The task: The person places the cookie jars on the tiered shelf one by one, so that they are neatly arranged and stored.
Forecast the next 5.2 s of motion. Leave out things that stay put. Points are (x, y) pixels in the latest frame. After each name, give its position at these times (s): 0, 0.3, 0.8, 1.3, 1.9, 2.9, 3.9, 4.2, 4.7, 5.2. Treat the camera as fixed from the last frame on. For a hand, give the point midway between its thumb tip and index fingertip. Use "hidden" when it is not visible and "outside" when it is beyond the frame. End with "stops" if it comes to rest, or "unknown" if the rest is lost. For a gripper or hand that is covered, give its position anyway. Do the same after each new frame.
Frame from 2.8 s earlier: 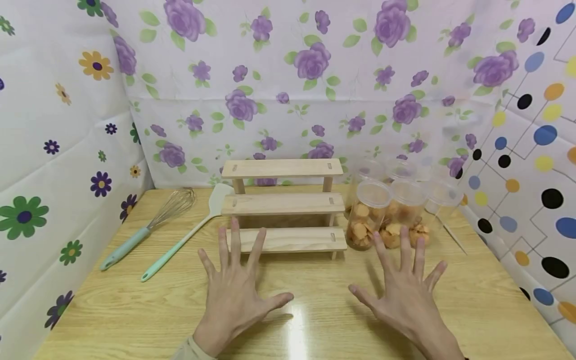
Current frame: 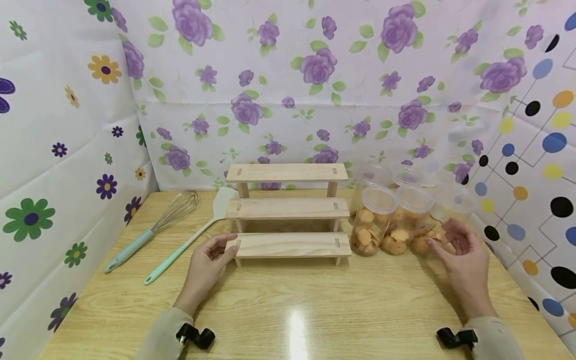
tall clear cookie jar: (441, 220) (457, 212) (476, 183) (470, 144) (379, 130) (272, 133) (249, 139) stops
right hand: (430, 229) (444, 222) (464, 194) (452, 162) (367, 142) (269, 142) (249, 148) (256, 144) (269, 138) (311, 137)

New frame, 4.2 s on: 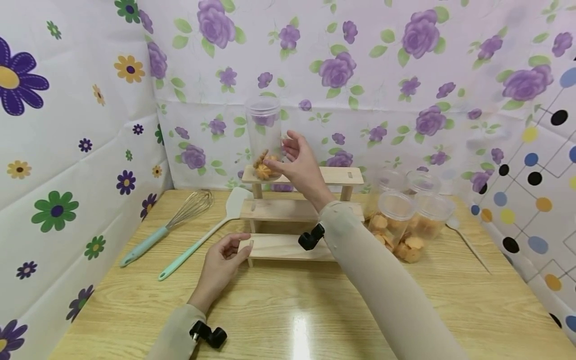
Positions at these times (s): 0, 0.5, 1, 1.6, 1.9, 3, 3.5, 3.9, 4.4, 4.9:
right hand: (274, 146) (288, 140) (331, 140) (410, 149) (440, 163) (429, 223) (415, 233) stops

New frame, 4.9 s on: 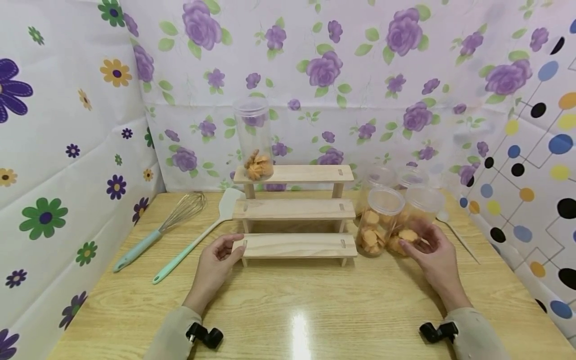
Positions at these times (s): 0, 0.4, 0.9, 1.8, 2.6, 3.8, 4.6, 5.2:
tall clear cookie jar: (411, 221) (426, 210) (449, 181) (397, 125) (322, 125) (300, 138) stops
right hand: (402, 229) (414, 221) (433, 194) (384, 142) (315, 142) (295, 150) (309, 139) (359, 134)

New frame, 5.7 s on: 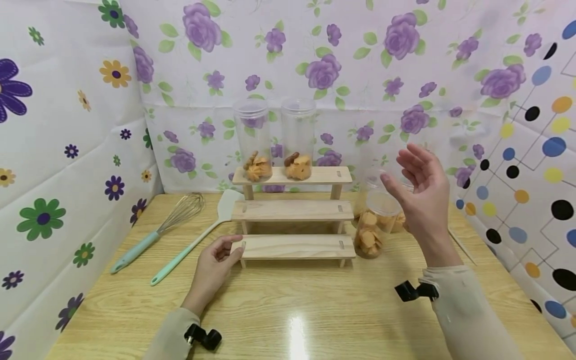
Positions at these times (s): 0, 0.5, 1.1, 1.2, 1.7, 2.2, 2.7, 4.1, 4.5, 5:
tall clear cookie jar: (375, 223) (375, 223) (375, 223) (375, 223) (376, 223) (376, 223) (377, 222) (370, 167) (351, 145) (341, 140)
right hand: (388, 162) (389, 198) (377, 217) (375, 219) (366, 227) (367, 228) (368, 228) (357, 175) (342, 153) (332, 147)

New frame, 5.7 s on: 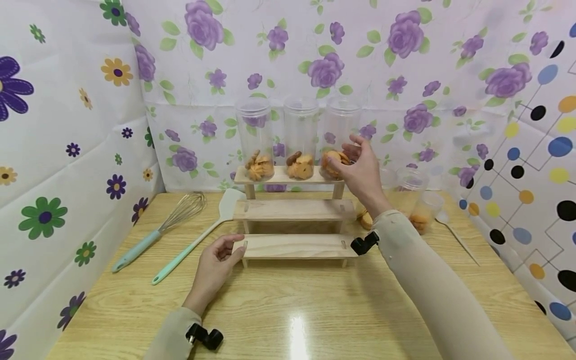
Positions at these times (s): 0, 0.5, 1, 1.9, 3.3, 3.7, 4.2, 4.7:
right hand: (334, 147) (349, 136) (398, 127) (459, 172) (420, 209) (418, 212) (417, 214) (423, 211)

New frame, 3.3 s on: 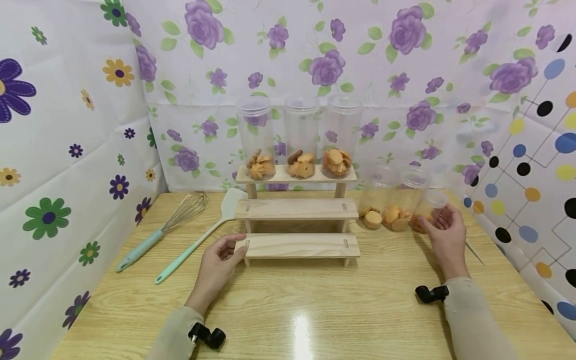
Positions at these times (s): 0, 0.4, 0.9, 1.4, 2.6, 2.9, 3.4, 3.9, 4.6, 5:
small clear cookie jar: (428, 210) (429, 210) (430, 211) (438, 208) (465, 168) (442, 167) (372, 173) (309, 177) (260, 185) (255, 189)
right hand: (424, 208) (421, 211) (420, 212) (426, 209) (446, 174) (424, 173) (364, 180) (305, 184) (259, 191) (255, 190)

